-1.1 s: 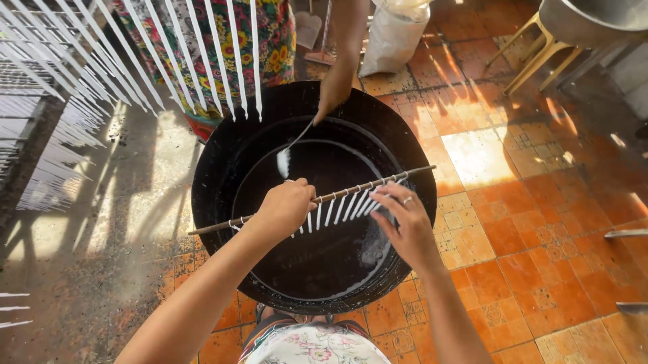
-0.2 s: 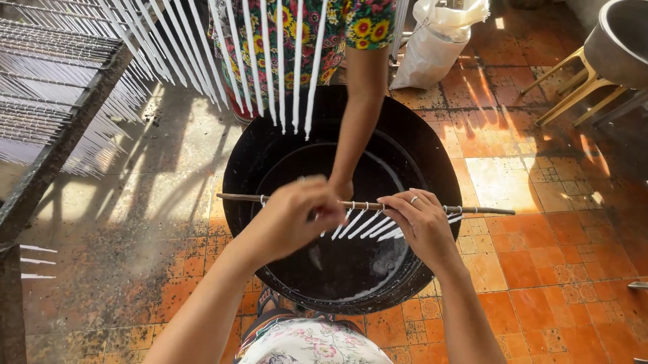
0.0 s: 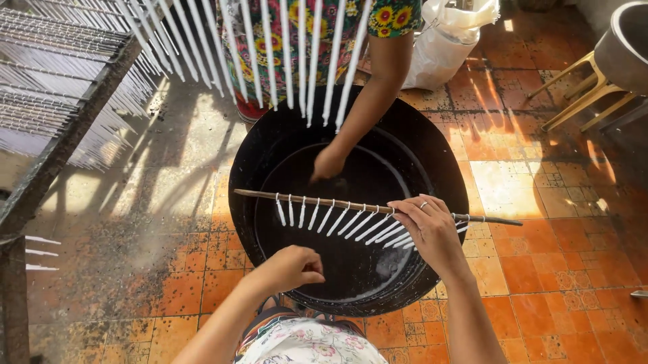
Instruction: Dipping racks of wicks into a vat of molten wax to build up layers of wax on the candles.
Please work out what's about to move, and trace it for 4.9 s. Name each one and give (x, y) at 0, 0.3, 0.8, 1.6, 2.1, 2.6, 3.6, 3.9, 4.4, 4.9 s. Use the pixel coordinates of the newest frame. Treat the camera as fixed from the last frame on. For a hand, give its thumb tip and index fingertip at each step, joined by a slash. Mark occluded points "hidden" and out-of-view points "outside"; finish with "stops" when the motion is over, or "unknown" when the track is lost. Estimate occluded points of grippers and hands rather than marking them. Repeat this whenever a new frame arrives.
wooden rod with hanging white candles: (373, 210) (372, 216) (357, 208) (327, 200) (353, 210) (368, 217) (360, 239) (360, 245) (350, 240) (329, 187)
left hand: (320, 276)/(315, 274) (313, 260)/(304, 264) (308, 264)/(298, 270) (302, 278)/(293, 283) (308, 275)/(297, 279) (312, 274)/(307, 274) (345, 245)/(349, 242) (343, 248)/(346, 237) (341, 242)/(340, 235) (321, 193)/(319, 190)
right hand: (394, 214)/(391, 208) (393, 221)/(389, 210) (387, 224)/(382, 203) (351, 223)/(353, 204) (375, 218)/(375, 208) (385, 219)/(381, 213) (377, 244)/(374, 235) (378, 250)/(374, 242) (372, 246)/(373, 228) (403, 256)/(406, 238)

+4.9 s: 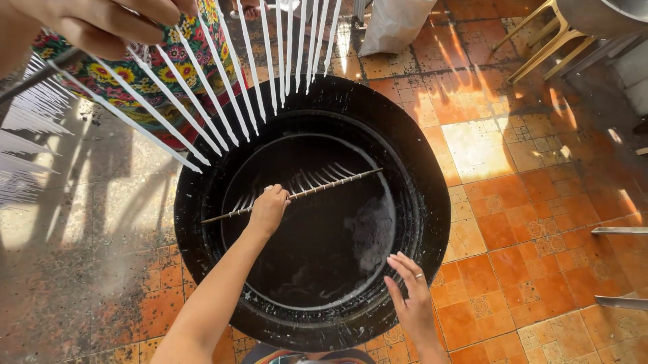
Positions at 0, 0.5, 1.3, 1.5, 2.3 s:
wooden rod with hanging white candles: (296, 195) (296, 221) (296, 213) (305, 224) (339, 256)
left hand: (288, 203)/(285, 201) (291, 225)/(293, 222) (292, 217)/(286, 222) (298, 232)/(292, 228) (331, 261)/(328, 254)
right hand: (386, 280)/(387, 259) (376, 282)/(375, 265) (373, 281)/(372, 260) (375, 254)/(374, 233) (393, 253)/(390, 243)

